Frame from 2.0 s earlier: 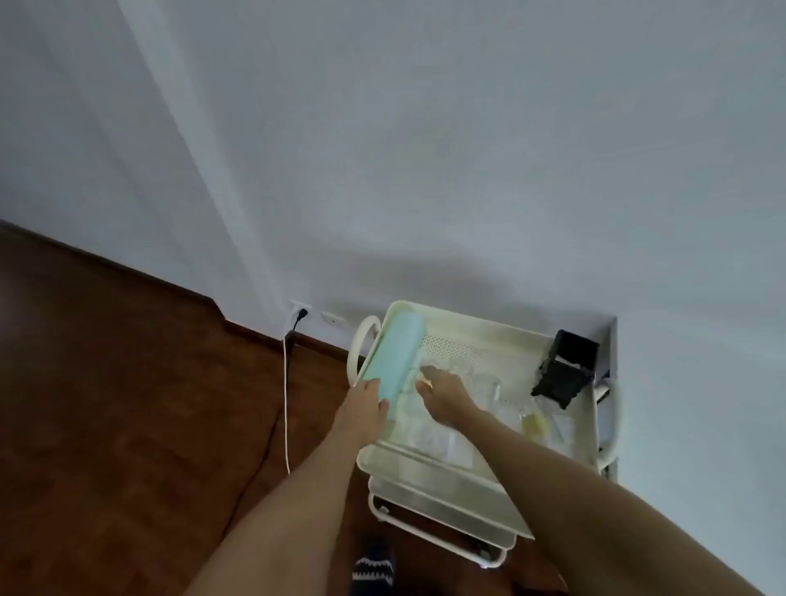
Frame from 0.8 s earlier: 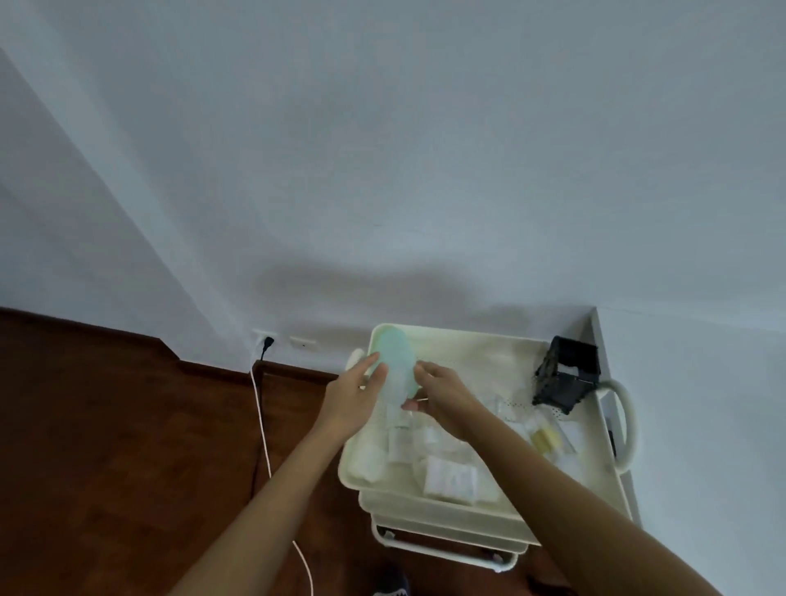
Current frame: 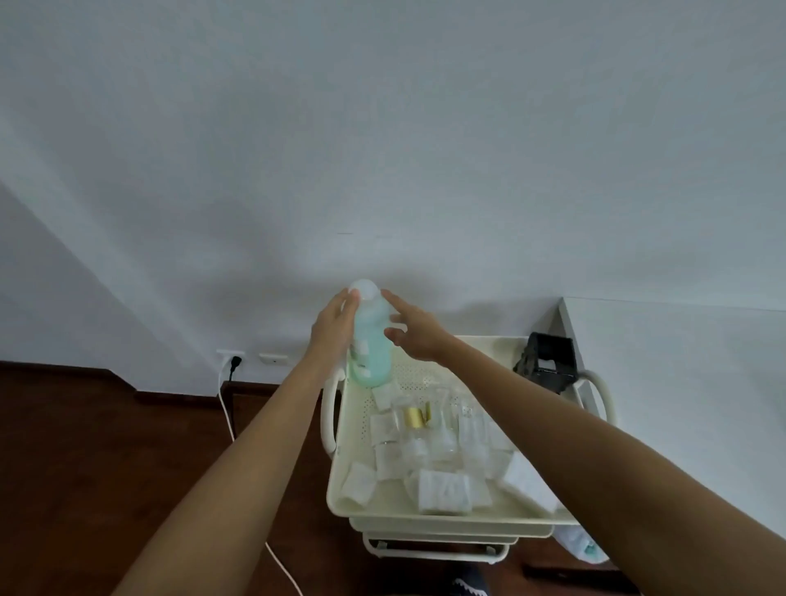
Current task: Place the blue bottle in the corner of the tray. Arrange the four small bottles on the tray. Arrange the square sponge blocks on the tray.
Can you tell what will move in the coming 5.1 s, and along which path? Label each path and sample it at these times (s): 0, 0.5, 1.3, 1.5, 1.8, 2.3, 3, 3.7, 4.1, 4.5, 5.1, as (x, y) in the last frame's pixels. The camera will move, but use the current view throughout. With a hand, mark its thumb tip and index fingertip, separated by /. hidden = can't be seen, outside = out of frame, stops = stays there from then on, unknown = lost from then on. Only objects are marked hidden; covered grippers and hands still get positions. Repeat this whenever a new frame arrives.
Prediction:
small clear bottle with gold collar: (414, 428) (418, 421) (415, 357) (421, 354) (415, 352) (406, 350) stops
small clear bottle with gold collar: (437, 421) (437, 421) (437, 421) (437, 421) (430, 402) (437, 356) (435, 348) stops
small clear bottle with gold collar: (473, 430) (473, 430) (473, 430) (473, 430) (473, 430) (473, 430) (473, 422) (470, 370) (462, 358) stops
small clear bottle with gold collar: (532, 435) (532, 435) (532, 435) (532, 435) (532, 435) (532, 435) (530, 433) (529, 409) (485, 363) (491, 356) (494, 357)
left hand: (356, 291)/(356, 289) (431, 446)/(395, 428) (413, 362)/(403, 343) (411, 356)/(412, 339) (403, 347)/(408, 327) (430, 421)/(422, 401) (490, 445)/(462, 433) (480, 375)/(473, 348) (472, 365)/(470, 339) (462, 362)/(472, 335) (439, 489)/(430, 473)
right hand: (386, 330)/(386, 291) (447, 448)/(440, 414) (458, 436)/(435, 418) (452, 422)/(426, 405) (450, 427)/(427, 411) (433, 367)/(437, 341) (546, 432)/(544, 410) (530, 414)/(541, 398) (496, 380)/(494, 362) (509, 382)/(490, 340) (504, 494)/(500, 458)

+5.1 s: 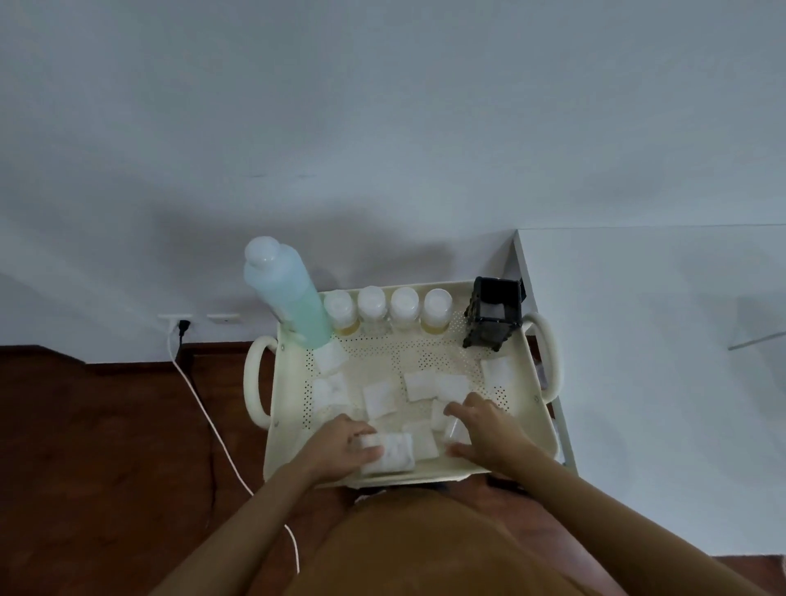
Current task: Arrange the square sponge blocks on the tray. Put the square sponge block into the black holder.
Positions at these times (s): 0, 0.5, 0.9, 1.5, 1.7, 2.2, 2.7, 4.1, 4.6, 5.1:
thick white sponge block: (387, 452) (378, 405) (370, 351) stops
thick white sponge block: (458, 431) (449, 370) (405, 344) (403, 337) stops
thin white square pad: (330, 356) (330, 356) (330, 356) (330, 356) (330, 356) (332, 358) (365, 326) hidden hidden hidden
thin white square pad: (421, 385) (421, 385) (421, 385) (421, 385) (421, 385) (418, 389) (480, 336) (490, 305) (490, 305) hidden
thin white square pad: (452, 387) (452, 387) (452, 387) (452, 387) (452, 387) (452, 387) (452, 387) (457, 383) (457, 379) (477, 309)
thin white square pad: (497, 372) (497, 372) (497, 372) (497, 372) (497, 372) (497, 372) (497, 372) hidden (490, 390) (524, 339)
left hand: (382, 450)/(375, 433) (375, 422)/(357, 376) (362, 365)/(369, 331) (349, 357)/(339, 330) (316, 367)/(314, 359) (331, 363)/(325, 361) (360, 340)/(347, 338) (453, 363)/(456, 358) (454, 384)/(451, 379) (464, 307)/(466, 306)
right hand: (447, 448)/(444, 411) (445, 395)/(450, 347) (422, 362)/(409, 324) (441, 352)/(429, 338) (442, 376)/(435, 363) (421, 389)/(421, 385) (489, 330)/(484, 325) (507, 384)/(494, 360) (503, 390)/(494, 378) (540, 344)/(531, 336)

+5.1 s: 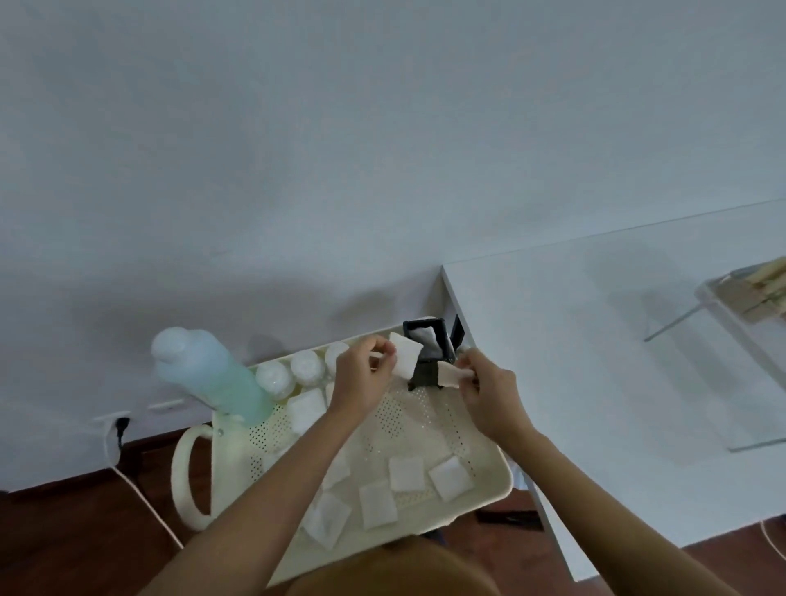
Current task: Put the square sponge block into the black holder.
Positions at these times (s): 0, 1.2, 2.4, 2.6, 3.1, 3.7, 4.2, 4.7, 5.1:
thin white square pad: (453, 375) (423, 339) hidden hidden hidden hidden hidden hidden hidden
thin white square pad: (407, 473) (407, 473) (417, 336) (428, 335) hidden hidden hidden hidden hidden
thin white square pad: (451, 478) (451, 478) (447, 379) (455, 337) (422, 338) stops
thin white square pad: (330, 464) (330, 464) (330, 464) (330, 464) (330, 464) (330, 464) (335, 459) (285, 462) (289, 464)
thin white square pad: (378, 504) (378, 504) (378, 504) (378, 504) (378, 504) (378, 504) (379, 490) (392, 444) (404, 405)
thin white square pad: (327, 520) (327, 520) (327, 520) (327, 520) (327, 520) (327, 520) (327, 520) (327, 520) (343, 526)
left hand: (393, 355)/(394, 353) (393, 444)/(395, 435) (404, 336)/(409, 330) (417, 333)/(422, 327) (399, 347)/(403, 339) (301, 459)/(304, 453) (340, 461)/(333, 457) (283, 471)/(276, 445) (285, 473)/(280, 462)
right hand: (469, 377)/(459, 370) (438, 360)/(438, 361) (464, 376)/(461, 374) (473, 337)/(467, 332) (436, 330)/(429, 323) (382, 445)/(380, 435) (383, 491)/(385, 484) (337, 511)/(317, 503) (346, 516)/(344, 501)

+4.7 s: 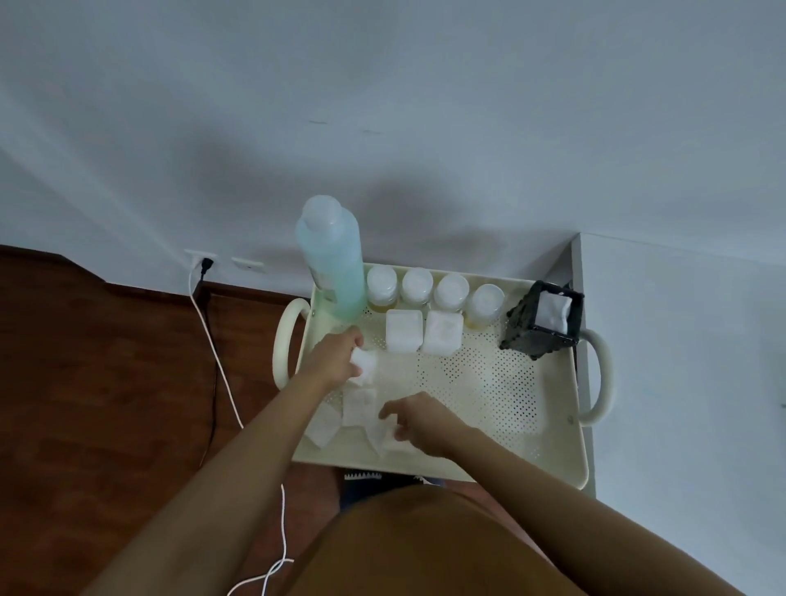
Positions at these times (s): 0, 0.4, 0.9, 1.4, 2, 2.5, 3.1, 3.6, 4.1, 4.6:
thin white square pad: (364, 365) (365, 368) (439, 342) (564, 308) (564, 309) hidden hidden hidden hidden hidden
thin white square pad: (479, 396) (513, 367) (563, 323) (567, 313) hidden hidden hidden hidden hidden hidden
thin white square pad: (364, 371) (363, 374) (430, 349) (556, 311) hidden hidden hidden hidden hidden hidden
thin white square pad: (382, 433) (399, 443) (558, 327) (561, 316) hidden hidden hidden hidden hidden hidden
thin white square pad: (360, 407) (360, 407) (360, 407) (360, 407) (360, 407) (360, 407) (362, 399) (539, 369) (621, 317) (558, 310)
thin white square pad: (323, 425) (323, 425) (323, 425) (323, 425) (323, 425) (323, 425) (404, 382) (491, 337) (565, 314) (552, 308)
left hand: (360, 372)/(359, 346) (360, 374)/(356, 362) (428, 343)/(418, 335) (547, 306)/(561, 299) (546, 303)/(549, 290) (331, 382)/(340, 372) (328, 406)/(334, 402) (491, 337)/(493, 330) (542, 311)/(564, 307) (548, 312)/(549, 299)
right hand: (401, 429)/(383, 414) (405, 436)/(406, 423) (575, 321)/(571, 326) (583, 315)/(583, 310) (585, 312)/(577, 307) (403, 390)/(401, 386) (376, 402)/(378, 398) (543, 377)/(559, 375) (633, 324)/(628, 318) (559, 318)/(557, 303)

